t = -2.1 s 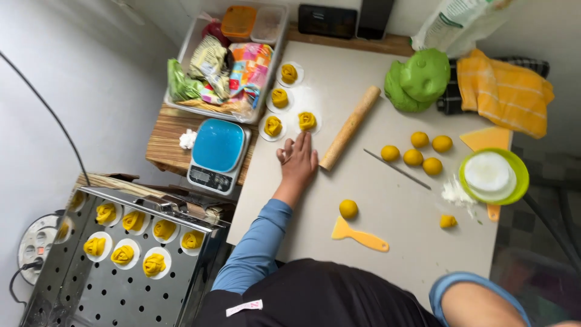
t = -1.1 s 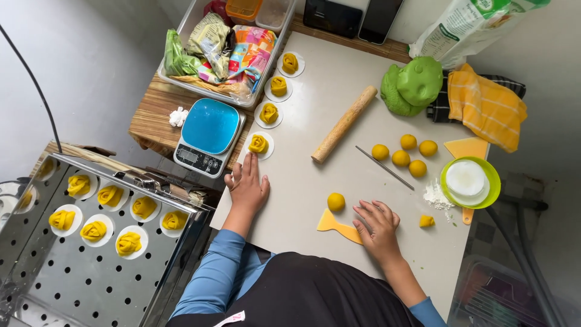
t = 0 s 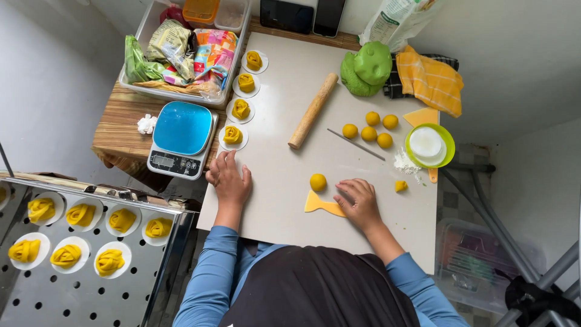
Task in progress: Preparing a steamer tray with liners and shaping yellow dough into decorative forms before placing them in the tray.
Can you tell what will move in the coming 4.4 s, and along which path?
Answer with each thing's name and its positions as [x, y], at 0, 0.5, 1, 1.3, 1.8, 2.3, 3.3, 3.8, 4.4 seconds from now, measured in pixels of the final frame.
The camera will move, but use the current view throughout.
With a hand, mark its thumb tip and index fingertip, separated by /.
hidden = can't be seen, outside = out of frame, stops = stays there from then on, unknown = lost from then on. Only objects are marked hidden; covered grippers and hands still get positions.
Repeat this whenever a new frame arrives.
wooden rolling pin: [313, 111] [313, 111] [307, 108] [280, 134] [290, 141] [311, 173] [312, 176] [311, 182] [315, 187]
yellow dough piece: [318, 183] [318, 183] [318, 183] [317, 182] [310, 176] [311, 177] [310, 170] stops
orange plastic scraper with handle: [326, 206] [356, 196] [376, 190] [373, 186] stops
left hand: [245, 170]/[234, 152] [310, 146]/[301, 124] [300, 137]/[290, 129] [282, 165]/[272, 156] [286, 170]/[277, 158] [291, 181]/[293, 166] [290, 157]/[290, 146] [290, 170]/[290, 153] [295, 176]/[290, 154]
right hand: [334, 198]/[337, 188] [365, 201]/[370, 199] [337, 198]/[340, 184] [310, 187]/[311, 175] [300, 180]/[307, 167] [327, 157]/[338, 162] [330, 162]/[330, 151] [329, 177]/[328, 159] [326, 190]/[335, 166]

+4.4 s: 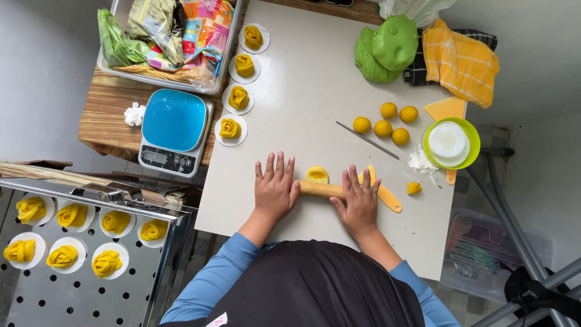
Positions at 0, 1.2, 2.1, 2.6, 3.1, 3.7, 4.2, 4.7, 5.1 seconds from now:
wooden rolling pin: [320, 190] [321, 170] [319, 196] [376, 181] [367, 180] [361, 179] [327, 179] [324, 181] [322, 175]
yellow dough piece: [317, 177] [317, 179] [318, 175] [320, 182] [321, 184] [322, 179] [317, 180] [320, 170] [321, 166]
left hand: [298, 182]/[294, 158] [303, 156]/[291, 130] [274, 184]/[269, 157] [323, 170]/[321, 165] [315, 183]/[317, 165] [316, 177]/[313, 174] [287, 164]/[284, 144] [302, 166]/[296, 144] [305, 163]/[296, 138]
right hand: [331, 198]/[343, 172] [338, 164]/[346, 141] [341, 207]/[350, 194] [370, 205]/[381, 192] [365, 201]/[375, 189] [363, 201]/[374, 189] [344, 194]/[354, 178] [342, 174]/[352, 158] [343, 164]/[342, 140]

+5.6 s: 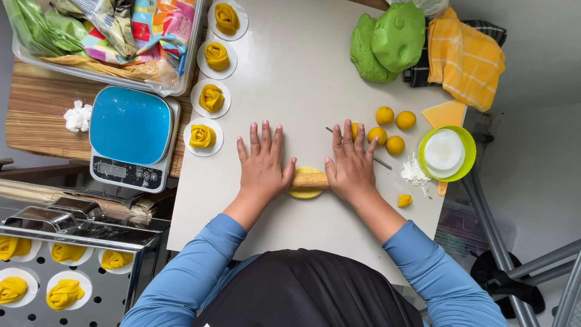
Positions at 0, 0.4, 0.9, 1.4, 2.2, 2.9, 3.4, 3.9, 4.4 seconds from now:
wooden rolling pin: [309, 181] [307, 169] [305, 174] [306, 184] [308, 198] [308, 214] [309, 205] [309, 188] [307, 183]
yellow dough piece: [307, 183] [304, 181] [303, 183] [305, 182] [305, 185] [305, 196] [303, 191] [304, 196] [303, 198]
left hand: [294, 161]/[280, 129] [288, 140]/[272, 111] [280, 145]/[271, 120] [285, 164]/[280, 137] [292, 194]/[284, 170] [293, 218]/[285, 194] [297, 192]/[279, 159] [294, 159]/[277, 128] [286, 140]/[262, 110]
right hand: [328, 161]/[335, 128] [327, 140]/[342, 103] [324, 152]/[342, 117] [321, 169]/[335, 136] [322, 197]/[329, 170] [321, 218]/[329, 192] [321, 186]/[333, 157] [323, 152]/[336, 124] [321, 140]/[338, 111]

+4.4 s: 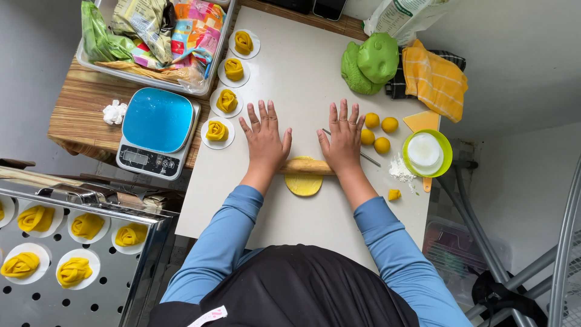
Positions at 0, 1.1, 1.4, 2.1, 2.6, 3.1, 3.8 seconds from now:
wooden rolling pin: [307, 167] [302, 197] [304, 182] [304, 162] [303, 174] [303, 196] [362, 206]
left hand: [289, 130]/[271, 103] [289, 189]/[277, 161] [297, 165]/[277, 131] [290, 123]/[269, 96] [287, 148]/[269, 119] [291, 191]/[280, 163] [302, 168]/[300, 154]
right hand: [319, 130]/[332, 104] [314, 189]/[325, 163] [320, 160]/[335, 133] [324, 123]/[339, 95] [316, 148]/[331, 117] [311, 198]/[322, 169] [373, 223]/[364, 211]

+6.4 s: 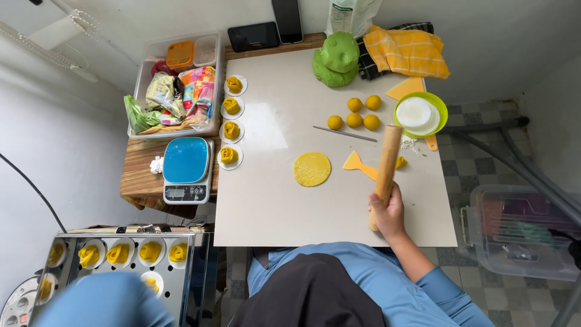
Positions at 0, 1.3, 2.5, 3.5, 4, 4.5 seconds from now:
wooden rolling pin: [385, 178] [301, 164] [311, 180] [303, 159] [307, 174] [311, 173]
yellow dough piece: [311, 169] [292, 153] [300, 165] [307, 170] stops
left hand: [122, 226]/[114, 167] [287, 152]/[272, 142] [307, 186]/[286, 167] [285, 143]/[265, 134] [300, 177]/[283, 158] [298, 190]/[288, 177]
right hand: [374, 193]/[381, 180] [296, 147]/[302, 123] [315, 181]/[317, 154] [299, 138]/[311, 111] [314, 168]/[318, 145] [333, 181]/[341, 157]

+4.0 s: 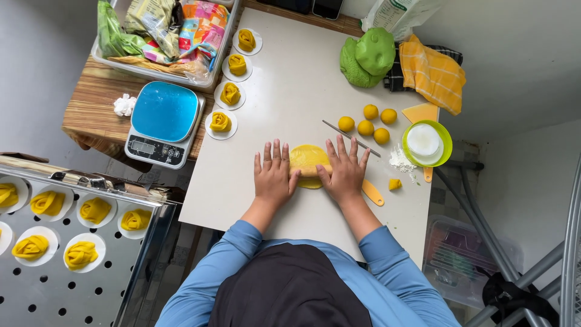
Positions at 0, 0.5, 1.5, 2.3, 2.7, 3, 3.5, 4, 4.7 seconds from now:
wooden rolling pin: [308, 171] [310, 169] [281, 141] [281, 142] [282, 140] [309, 152] [305, 163] [302, 162] [303, 171]
left hand: [299, 172]/[287, 146] [290, 183]/[283, 166] [277, 166]/[279, 148] [292, 168]/[290, 153] [269, 156]/[260, 140] [289, 169]/[282, 155] [288, 152]/[279, 132] [286, 140]/[280, 117] [284, 157]/[279, 133]
right hand: [317, 166]/[327, 142] [335, 187]/[350, 165] [313, 151]/[316, 150] [329, 159]/[334, 146] [340, 169]/[344, 154] [344, 160]/[351, 144] [323, 152]/[324, 138] [305, 140]/[307, 116] [310, 160]/[311, 135]

